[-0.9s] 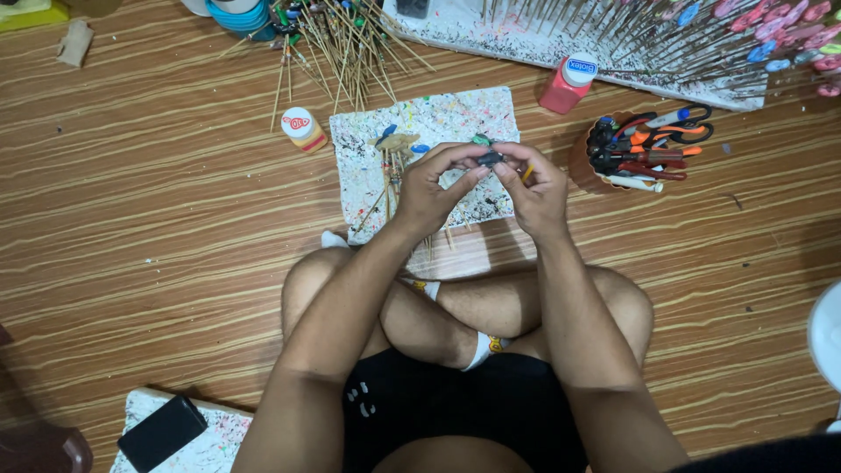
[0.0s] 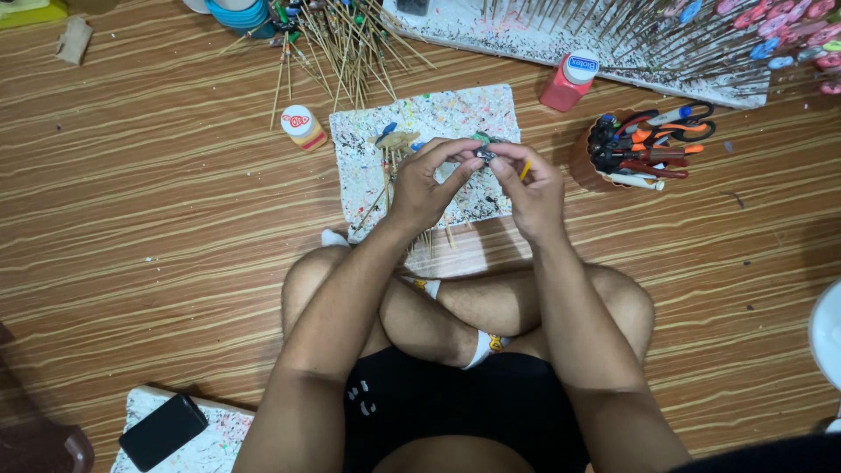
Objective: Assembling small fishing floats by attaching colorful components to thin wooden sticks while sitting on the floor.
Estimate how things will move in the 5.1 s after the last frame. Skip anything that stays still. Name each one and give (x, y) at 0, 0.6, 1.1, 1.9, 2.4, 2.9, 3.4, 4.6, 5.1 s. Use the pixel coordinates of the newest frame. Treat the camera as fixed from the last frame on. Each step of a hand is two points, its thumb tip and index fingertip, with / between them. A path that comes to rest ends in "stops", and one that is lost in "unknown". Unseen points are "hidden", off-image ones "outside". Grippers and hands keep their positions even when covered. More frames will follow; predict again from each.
thin yellow-handled tool: (524, 169) (515, 185) (525, 172) (526, 167) (519, 177) (515, 179) (515, 184) (525, 188) (524, 182)
left hand: (480, 164)/(479, 143) (480, 173)/(482, 165) (466, 158)/(469, 150) (481, 170)/(483, 148) (466, 157)/(475, 130) (474, 160)/(478, 137) (475, 162)/(472, 141) stops
right hand: (491, 164)/(491, 151) (488, 166)/(489, 162) (497, 163)/(497, 143) (496, 162)/(492, 166) (476, 173)/(490, 155) (476, 172)/(492, 155) (487, 166)/(489, 151) (491, 167)/(494, 161) (497, 167)/(496, 163)

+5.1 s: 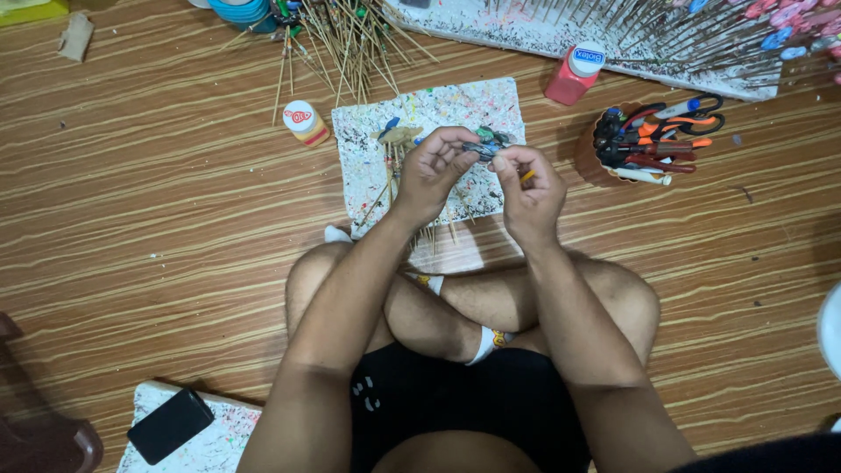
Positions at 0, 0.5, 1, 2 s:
thin yellow-handled tool: (528, 175) (520, 181) (518, 181) (525, 154)
right hand: (500, 159)/(499, 155) (481, 163)/(497, 151) (481, 165)/(499, 158) (497, 155)/(496, 151)

